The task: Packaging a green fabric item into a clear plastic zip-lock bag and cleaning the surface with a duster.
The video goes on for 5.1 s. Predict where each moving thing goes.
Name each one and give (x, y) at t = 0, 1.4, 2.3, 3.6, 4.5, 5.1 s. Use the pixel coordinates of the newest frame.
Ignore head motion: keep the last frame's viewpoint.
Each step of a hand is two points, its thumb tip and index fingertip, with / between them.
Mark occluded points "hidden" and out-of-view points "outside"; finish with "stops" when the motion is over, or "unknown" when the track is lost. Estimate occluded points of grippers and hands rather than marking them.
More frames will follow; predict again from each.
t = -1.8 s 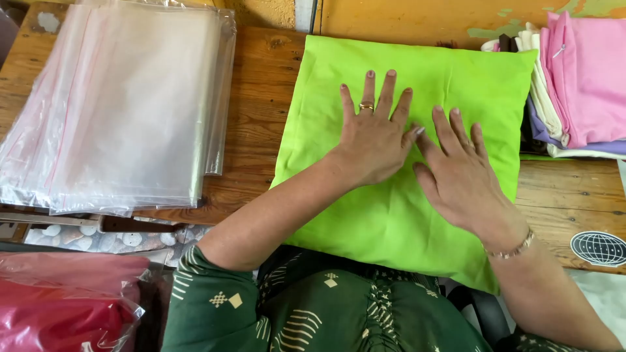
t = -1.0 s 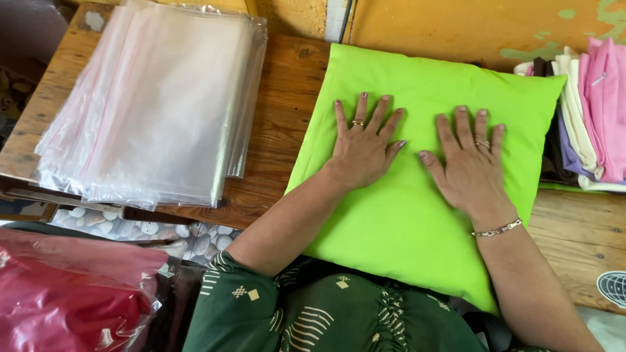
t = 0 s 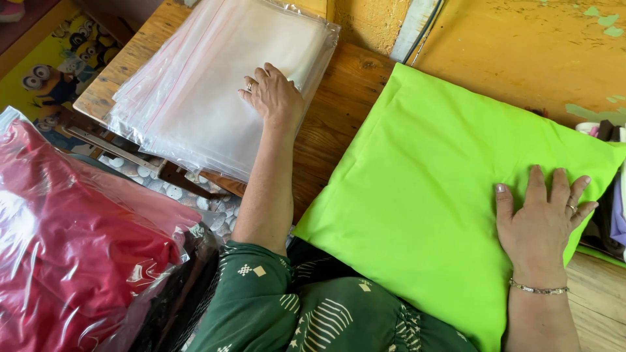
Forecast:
clear zip-lock bag: (240, 88) (243, 87) (345, 127) (474, 129) (424, 119) (399, 124)
left hand: (292, 87)/(264, 65) (263, 82)/(248, 70) (417, 194)/(424, 184) (306, 102)/(312, 91) (431, 94)/(436, 91) (435, 117)/(433, 119)
right hand: (503, 190)/(536, 170) (397, 145)/(404, 119) (410, 129)/(407, 122) (594, 87)/(602, 83) (496, 146)/(500, 144) (480, 140)/(520, 131)

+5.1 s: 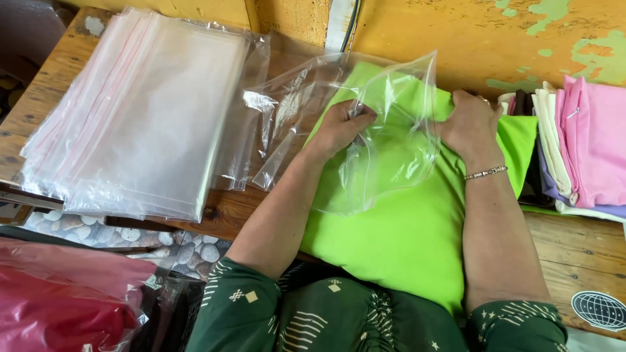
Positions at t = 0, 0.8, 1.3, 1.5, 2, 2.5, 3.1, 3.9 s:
lime green cushion: (406, 181) (439, 192) (589, 213) (524, 244) (491, 274) (498, 240) (495, 222) (458, 215)
clear zip-lock bag: (342, 127) (322, 120) (374, 133) (320, 145) (329, 150) (328, 139) (329, 132) (320, 145)
left hand: (373, 116)/(372, 117) (344, 97)/(338, 80) (390, 120)/(437, 86) (392, 164)/(409, 153) (432, 135)/(418, 128) (370, 194)/(411, 154) (357, 184)/(360, 185) (439, 154)/(423, 101)
right hand: (419, 127)/(452, 113) (442, 229)/(449, 177) (586, 267)/(593, 221) (590, 273)/(595, 228) (510, 293)/(457, 251) (523, 252)/(519, 206) (517, 223)/(518, 185) (411, 245)/(426, 205)

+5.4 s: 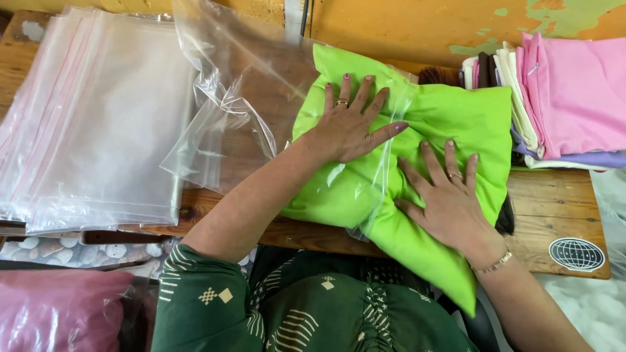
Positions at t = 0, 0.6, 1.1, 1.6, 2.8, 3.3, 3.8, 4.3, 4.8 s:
lime green cushion: (406, 161) (385, 143) (367, 147) (341, 143) (322, 105) (340, 123) (371, 117) (372, 107) (338, 100)
clear zip-lock bag: (289, 122) (293, 107) (278, 101) (275, 101) (303, 81) (318, 86) (344, 89) (350, 83) (334, 94)
left hand: (401, 127)/(387, 86) (417, 141)/(398, 90) (403, 111)/(385, 73) (401, 99)/(398, 96) (407, 116)/(381, 54) (425, 165)/(424, 104) (403, 172)/(377, 153) (407, 129)/(397, 131) (438, 176)/(428, 174)
right hand: (397, 202)/(401, 159) (351, 178)/(358, 138) (431, 106)/(443, 71) (363, 182)/(368, 144) (380, 145)/(385, 122) (407, 120)/(414, 106) (457, 99)/(473, 84) (410, 173)/(423, 146) (375, 148)/(375, 129)

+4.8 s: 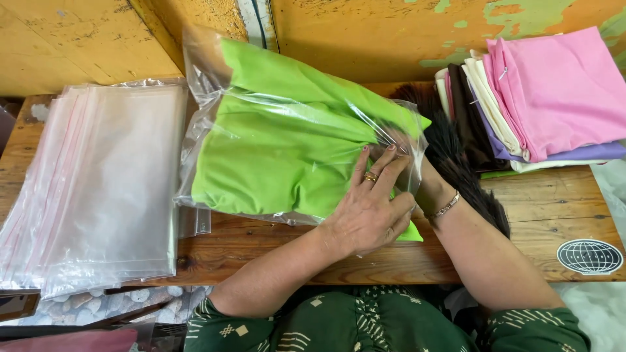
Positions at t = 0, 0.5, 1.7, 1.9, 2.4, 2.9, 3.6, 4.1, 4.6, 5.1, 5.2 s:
lime green cushion: (308, 142) (300, 152) (321, 151) (328, 153) (302, 146) (299, 156) (295, 143) (303, 145) (301, 146) (298, 143) (298, 137)
clear zip-lock bag: (303, 137) (295, 152) (327, 156) (328, 158) (308, 150) (310, 164) (304, 147) (313, 149) (310, 149) (307, 147) (307, 140)
left hand: (410, 206)/(400, 204) (414, 197)/(388, 156) (412, 234)/(413, 158) (384, 173)/(356, 111) (380, 176)/(360, 118) (379, 175)/(358, 119) (402, 197)/(385, 140) (406, 200)/(394, 149) (369, 159)/(359, 122) (360, 142)/(351, 117) (359, 142)/(348, 115)
right hand: (355, 178)/(354, 159) (403, 135)/(410, 111) (409, 154)/(424, 165) (414, 162)/(427, 176) (368, 194)/(374, 188) (423, 143)/(359, 146) (405, 133)/(406, 124) (443, 124)/(444, 119) (436, 169)/(437, 181) (373, 224)/(361, 222) (366, 226)/(354, 224)

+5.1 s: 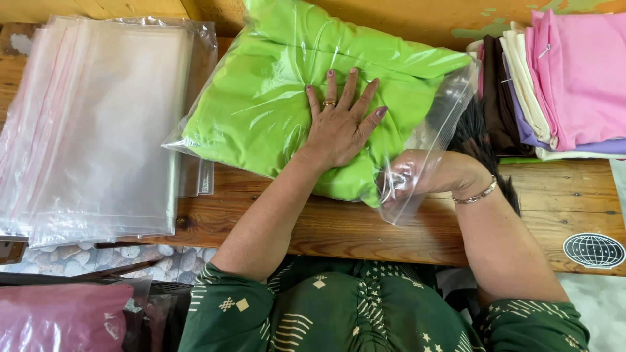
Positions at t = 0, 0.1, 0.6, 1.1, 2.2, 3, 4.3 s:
lime green cushion: (318, 103) (319, 95) (306, 99) (318, 118) (330, 166) (344, 152) (344, 152)
clear zip-lock bag: (328, 108) (329, 100) (316, 101) (332, 124) (346, 167) (350, 151) (350, 151)
dark feather duster: (474, 142) (474, 142) (474, 142) (474, 142) outside (314, 171) (479, 146)
left hand: (387, 108)/(377, 80) (386, 107)/(376, 77) (385, 110)/(358, 74) (407, 138)/(377, 94) (375, 206)/(351, 138) (371, 201)/(347, 160) (333, 105)/(309, 66)
right hand: (390, 197)/(376, 194) (382, 198)/(369, 196) (437, 95)/(389, 149) (431, 213)/(424, 204) outside (421, 221)/(415, 213) (490, 221)/(497, 233)

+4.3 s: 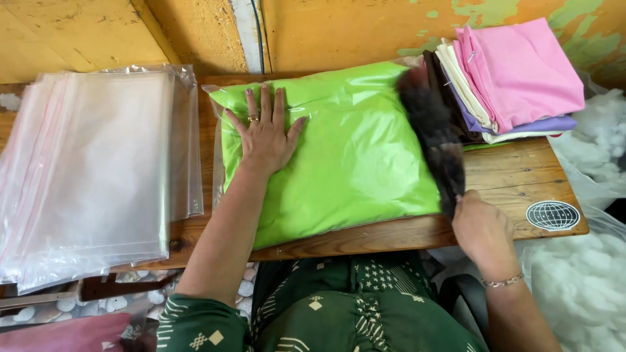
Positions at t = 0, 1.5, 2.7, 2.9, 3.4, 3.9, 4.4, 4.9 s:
lime green cushion: (328, 156) (328, 156) (332, 145) (333, 144) (314, 115) (351, 182) (359, 191) (319, 124)
clear zip-lock bag: (331, 156) (331, 156) (337, 146) (337, 145) (318, 115) (371, 182) (384, 190) (336, 128)
dark feather duster: (433, 137) (418, 118) (557, 117) (505, 107) (447, 160) (466, 199) stops
left hand: (303, 115)/(278, 86) (304, 119)/(276, 92) (301, 109)/(259, 78) (296, 109)/(258, 92) (217, 90)/(213, 109) (289, 125)/(276, 131) (309, 169)/(304, 123) (254, 195)/(261, 170)
right hand: (456, 201)/(465, 212) (424, 191)/(432, 207) (552, 195)/(555, 213) (526, 186)/(534, 191) (459, 180)/(477, 181) (466, 148)/(450, 124) (450, 165)/(452, 128) (487, 129)/(489, 117)

